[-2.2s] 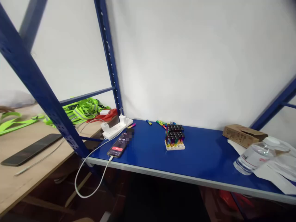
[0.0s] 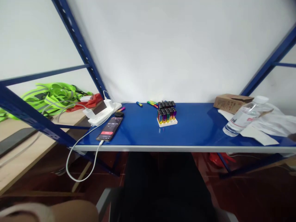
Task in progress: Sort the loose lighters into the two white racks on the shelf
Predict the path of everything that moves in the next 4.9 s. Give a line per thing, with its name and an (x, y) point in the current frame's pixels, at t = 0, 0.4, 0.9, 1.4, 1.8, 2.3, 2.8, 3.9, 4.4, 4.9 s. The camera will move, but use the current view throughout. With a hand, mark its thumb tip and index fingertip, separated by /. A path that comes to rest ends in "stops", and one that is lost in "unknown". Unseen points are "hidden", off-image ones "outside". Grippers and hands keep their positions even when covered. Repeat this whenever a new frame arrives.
white rack of lighters: (167, 117) (167, 117) (167, 117) (167, 117) (167, 117) (167, 117) (165, 117) (164, 121) stops
blue lighter: (139, 104) (139, 104) (136, 103) (139, 116) (160, 123) (182, 115) (180, 120) (179, 119) (170, 120) (170, 120)

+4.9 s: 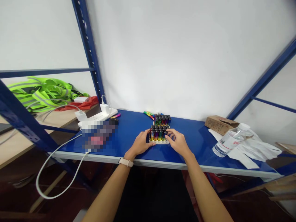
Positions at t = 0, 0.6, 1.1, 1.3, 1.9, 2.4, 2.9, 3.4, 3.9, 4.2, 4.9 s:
second white rack of lighters: (162, 120) (162, 120) (161, 121) (165, 123) (179, 125) stops
purple lighter: hidden hidden hidden hidden hidden hidden hidden (159, 121) (159, 125) (158, 127) (180, 122)
yellow and blue lighter: hidden hidden hidden hidden (162, 114) (162, 114) (162, 114) (160, 115) (157, 121) (159, 124) (159, 124)
yellow and green lighter: hidden hidden hidden hidden (147, 110) (147, 110) (146, 115) (147, 123) stops
green lighter: hidden hidden hidden hidden (146, 112) (146, 112) (144, 116) (145, 126) stops
right hand: (166, 135)/(166, 131) (172, 116)/(172, 115) (156, 118)/(157, 116) (161, 119)/(162, 117) (173, 110)/(173, 113) (148, 111)/(151, 111) (148, 120)/(144, 117) (158, 120)/(159, 118) (159, 123)/(157, 120) (158, 126)/(159, 123) (176, 118)/(175, 121)

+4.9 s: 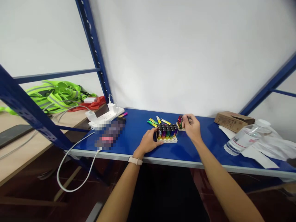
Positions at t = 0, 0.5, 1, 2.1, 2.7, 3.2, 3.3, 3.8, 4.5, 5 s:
purple lighter: (189, 120) (189, 135) (189, 137) (180, 130) hidden hidden hidden hidden hidden hidden
yellow and blue lighter: (166, 121) (166, 121) (166, 121) (166, 121) (166, 121) (164, 121) (165, 120) (181, 112) (182, 138) (181, 139)
right hand: (184, 116)/(183, 118) (190, 129)/(184, 135) (189, 132)/(188, 140) (179, 132)/(178, 128) (178, 115)/(177, 119) (166, 123)/(165, 121) (167, 122)/(166, 121) (176, 114)/(178, 112) (181, 133)/(180, 142) (181, 134)/(180, 143)

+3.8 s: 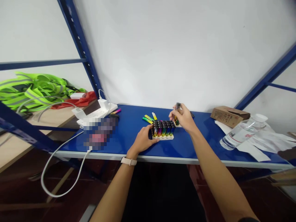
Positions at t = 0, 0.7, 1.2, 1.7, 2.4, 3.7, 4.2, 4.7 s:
yellow and blue lighter: (177, 109) (178, 136) (178, 137) (177, 137) (162, 132) hidden hidden hidden
yellow-orange lighter: (154, 116) (154, 116) (154, 116) (154, 116) (154, 116) (154, 117) (162, 102) (175, 131)
right hand: (172, 111)/(174, 108) (178, 130)/(176, 139) (178, 131)/(177, 140) (177, 132)/(176, 141) (159, 133)/(158, 131) (152, 117)/(157, 118) (160, 99)/(162, 101) (173, 130)/(172, 128)

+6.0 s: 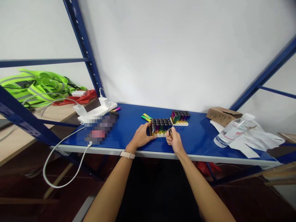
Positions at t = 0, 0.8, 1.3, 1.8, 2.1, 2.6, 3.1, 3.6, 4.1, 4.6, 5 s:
yellow-orange lighter: (170, 133) (159, 129) (157, 129) hidden hidden hidden hidden hidden hidden hidden hidden
yellow and green lighter: (148, 116) (148, 116) (148, 116) (148, 116) (146, 116) (155, 100) (176, 124) (170, 134) stops
right hand: (171, 126)/(167, 136) (157, 132)/(157, 127) (158, 131)/(157, 128) (155, 110)/(152, 110) (148, 118)/(150, 118) (155, 102)/(154, 100) (173, 122)/(173, 123) (167, 132)/(167, 135) (171, 128)/(169, 140) stops

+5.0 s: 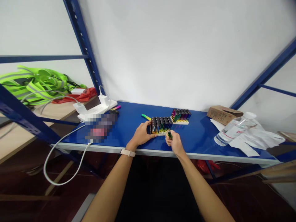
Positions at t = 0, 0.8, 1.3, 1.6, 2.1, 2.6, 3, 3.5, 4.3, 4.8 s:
white rack of lighters: (161, 126) (160, 126) (160, 126) (159, 127) (155, 128) (161, 126) stops
yellow and green lighter: (170, 134) (165, 129) (162, 127) hidden hidden hidden hidden hidden hidden hidden
green lighter: (146, 117) (146, 117) (146, 117) (146, 117) (144, 116) (166, 97) (177, 131) (176, 135) (173, 132) (169, 128)
right hand: (170, 128)/(169, 139) (164, 130)/(163, 127) (165, 130)/(161, 125) (161, 115)/(160, 117) (145, 120)/(146, 117) (162, 97)/(163, 96) (179, 124)/(172, 133) (175, 129)/(174, 137) (170, 131)/(169, 131) (169, 129)/(167, 126)

